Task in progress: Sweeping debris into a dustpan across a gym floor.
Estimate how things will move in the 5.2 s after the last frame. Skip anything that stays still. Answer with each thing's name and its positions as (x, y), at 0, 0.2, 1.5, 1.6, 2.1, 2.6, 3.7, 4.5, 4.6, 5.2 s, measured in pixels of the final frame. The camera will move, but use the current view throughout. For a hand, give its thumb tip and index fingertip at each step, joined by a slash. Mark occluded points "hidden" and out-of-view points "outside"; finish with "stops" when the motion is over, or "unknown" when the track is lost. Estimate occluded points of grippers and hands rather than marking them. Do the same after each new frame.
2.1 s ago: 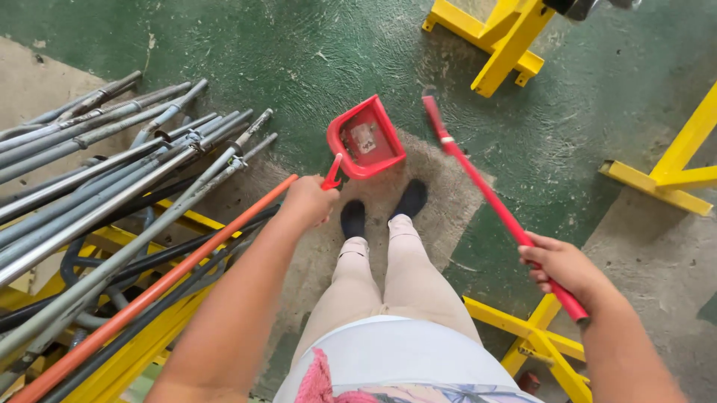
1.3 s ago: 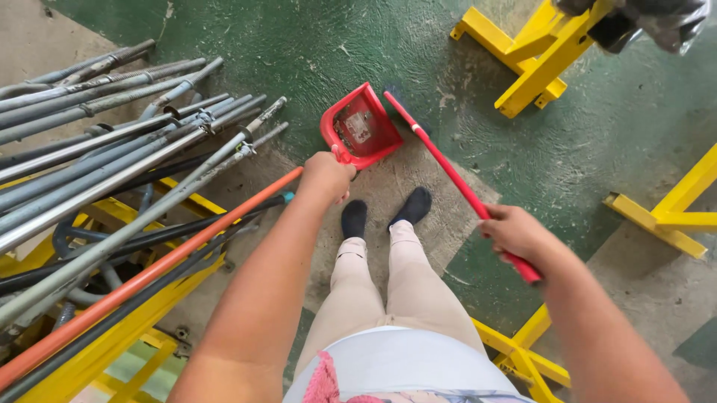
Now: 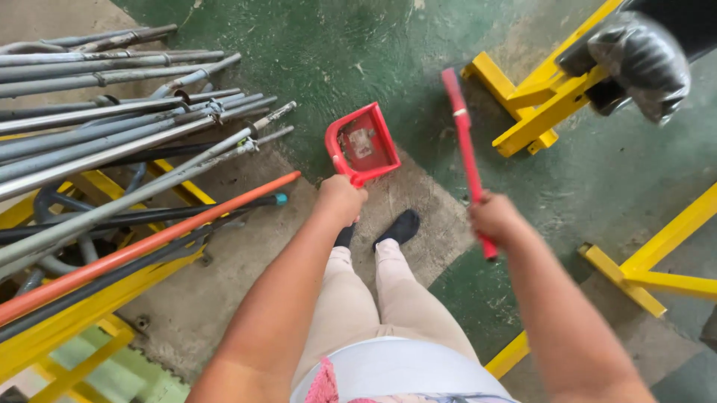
red long-handled dustpan: (361, 146) (357, 147) (343, 188) (343, 191) (326, 205) (319, 223) (289, 261) (280, 264) (283, 262) (283, 246)
red broom with black bristles: (469, 163) (424, 202) (441, 184) (440, 183) (431, 170) (439, 161) (398, 229) (378, 235) (387, 219) (383, 185)
left hand: (363, 193)/(361, 199) (359, 192)/(355, 198) (328, 216)/(325, 234) (329, 219)/(324, 235) (319, 235)/(320, 254) (324, 251)/(328, 263) (313, 288)/(316, 294) (305, 289)/(310, 295) (306, 289)/(310, 296) (308, 282)/(315, 290)
right hand: (470, 211)/(469, 209) (446, 249)/(441, 239) (463, 226)/(463, 223) (463, 220)/(465, 218) (460, 206)/(465, 204) (476, 192)/(481, 197) (454, 243)/(445, 235) (430, 265)/(417, 254) (439, 233)/(435, 227) (425, 225)/(427, 221)

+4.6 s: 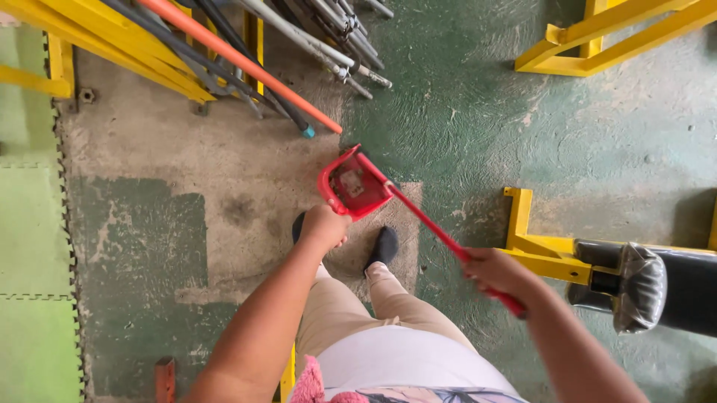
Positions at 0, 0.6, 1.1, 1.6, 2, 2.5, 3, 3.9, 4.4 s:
red long-handled dustpan: (353, 186) (363, 176) (382, 175) (378, 163) (365, 158) (328, 152) (331, 154) (399, 160) (462, 231)
red broom with black bristles: (435, 229) (441, 207) (512, 228) (412, 240) (499, 228) (383, 214) (487, 213) (455, 243) (441, 335)
left hand: (349, 219)/(345, 226) (354, 215)/(350, 225) (349, 220)/(345, 221) (357, 207)/(353, 210) (317, 193)/(311, 195) (304, 187)/(301, 192) (308, 193)/(304, 197) (353, 175)/(347, 176) (399, 217)/(393, 218)
right hand: (464, 270)/(460, 264) (442, 258)/(443, 257) (521, 273)/(516, 261) (413, 282)/(413, 271) (508, 270)/(504, 260) (388, 250)/(390, 249) (476, 245)/(475, 244) (432, 290)/(433, 276) (411, 360)/(412, 360)

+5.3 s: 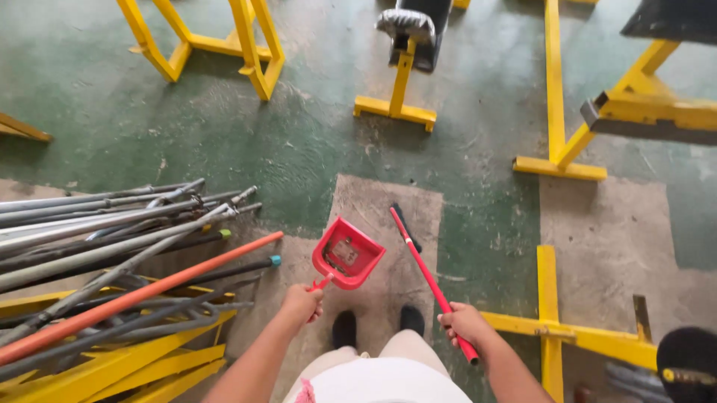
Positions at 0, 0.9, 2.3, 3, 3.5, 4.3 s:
red long-handled dustpan: (346, 255) (350, 266) (344, 261) (413, 199) (442, 161) (471, 88)
red broom with black bristles: (430, 280) (400, 322) (433, 264) (482, 233) (526, 193) (524, 128)
left hand: (322, 293)/(321, 297) (341, 296)/(337, 303) (340, 268)/(341, 273) (397, 218)/(395, 230) (427, 180)/(428, 189) (449, 109)/(446, 117)
right hand: (439, 317)/(441, 315) (414, 364)/(414, 356) (447, 301)/(447, 302) (491, 263)/(491, 264) (528, 226)/(528, 228) (523, 156)/(522, 156)

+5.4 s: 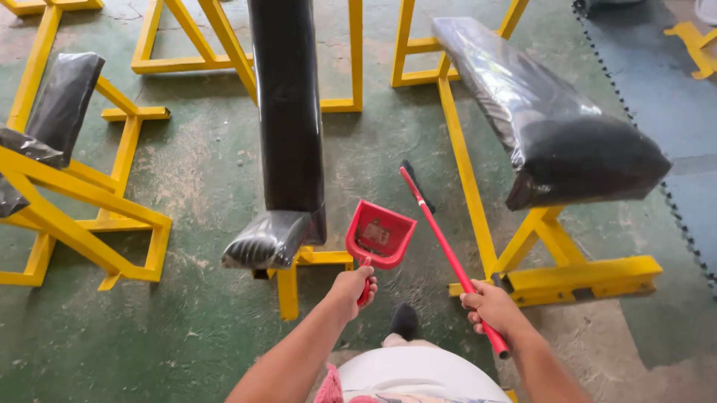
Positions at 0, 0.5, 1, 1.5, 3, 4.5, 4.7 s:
red long-handled dustpan: (379, 236) (374, 169) (378, 149) (366, 123) (388, 135) (378, 132) (373, 132)
red broom with black bristles: (451, 257) (449, 196) (442, 161) (431, 131) (446, 115) (430, 121) (431, 108)
left hand: (371, 268)/(371, 279) (366, 202)/(368, 209) (371, 169)/(373, 176) (365, 146)/(366, 153) (382, 153)/(384, 158) (378, 154)/(379, 157) (370, 157)/(371, 159)
right hand: (462, 297)/(457, 286) (458, 230)/(456, 227) (450, 188)/(451, 188) (437, 153)/(440, 152) (451, 133)/(451, 132) (446, 125)/(443, 128) (443, 119)/(443, 122)

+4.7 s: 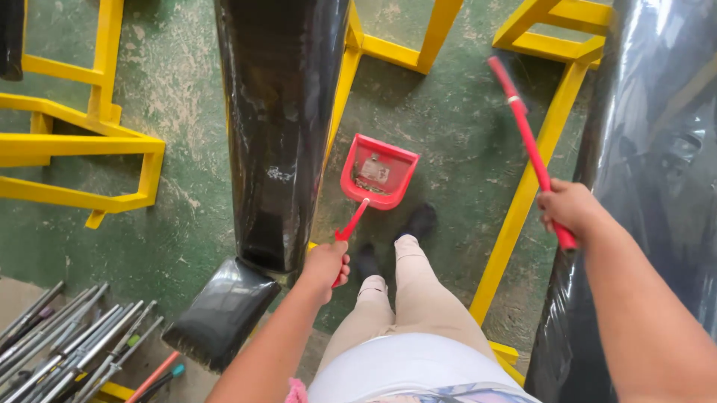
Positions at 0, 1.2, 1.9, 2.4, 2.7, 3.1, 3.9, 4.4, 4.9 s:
red long-handled dustpan: (378, 175) (327, 190) (331, 187) (335, 184) (338, 187) (342, 179) (356, 183) (352, 173) (357, 170)
red broom with black bristles: (532, 150) (411, 201) (401, 208) (465, 130) (411, 225) (511, 172) (532, 209) (430, 241) (448, 239)
left hand: (347, 244)/(345, 253) (327, 237)/(330, 244) (330, 250)/(332, 259) (336, 246)/(337, 254) (336, 237)/(336, 246) (341, 241)/(340, 252) (354, 230)/(352, 241) (356, 221)/(353, 232) (360, 222)/(357, 231)
right hand: (537, 201)/(534, 199) (444, 230)/(435, 222) (428, 234)/(420, 217) (472, 188)/(475, 186) (430, 259)/(430, 242) (521, 216)/(518, 214) (532, 257)/(529, 253) (455, 292)/(456, 272) (432, 282)/(432, 282)

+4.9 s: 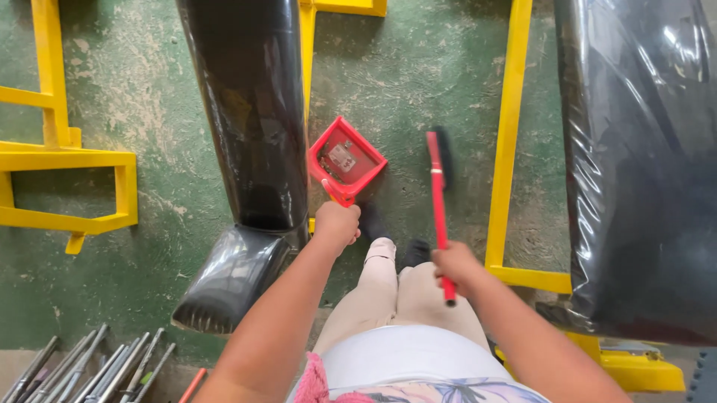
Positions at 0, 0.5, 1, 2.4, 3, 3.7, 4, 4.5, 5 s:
red long-handled dustpan: (345, 161) (341, 157) (334, 155) (365, 228) (367, 220) (358, 222) (354, 223) stops
red broom with black bristles: (439, 213) (484, 154) (409, 195) (448, 207) (421, 195) (402, 117) (381, 193) (434, 174) (422, 226)
left hand: (357, 209)/(356, 218) (352, 209)/(352, 218) (346, 212)/(346, 220) (388, 268)/(392, 277) (388, 264)/(395, 273) (377, 271)/(385, 279) (372, 266)/(379, 272) stops
right hand: (433, 255)/(433, 256) (502, 194)/(494, 185) (431, 231)/(427, 227) (483, 231)/(477, 229) (458, 227)/(451, 208) (425, 153)/(430, 151) (412, 221)/(415, 210) (472, 197)/(471, 193) (453, 248)/(451, 240)

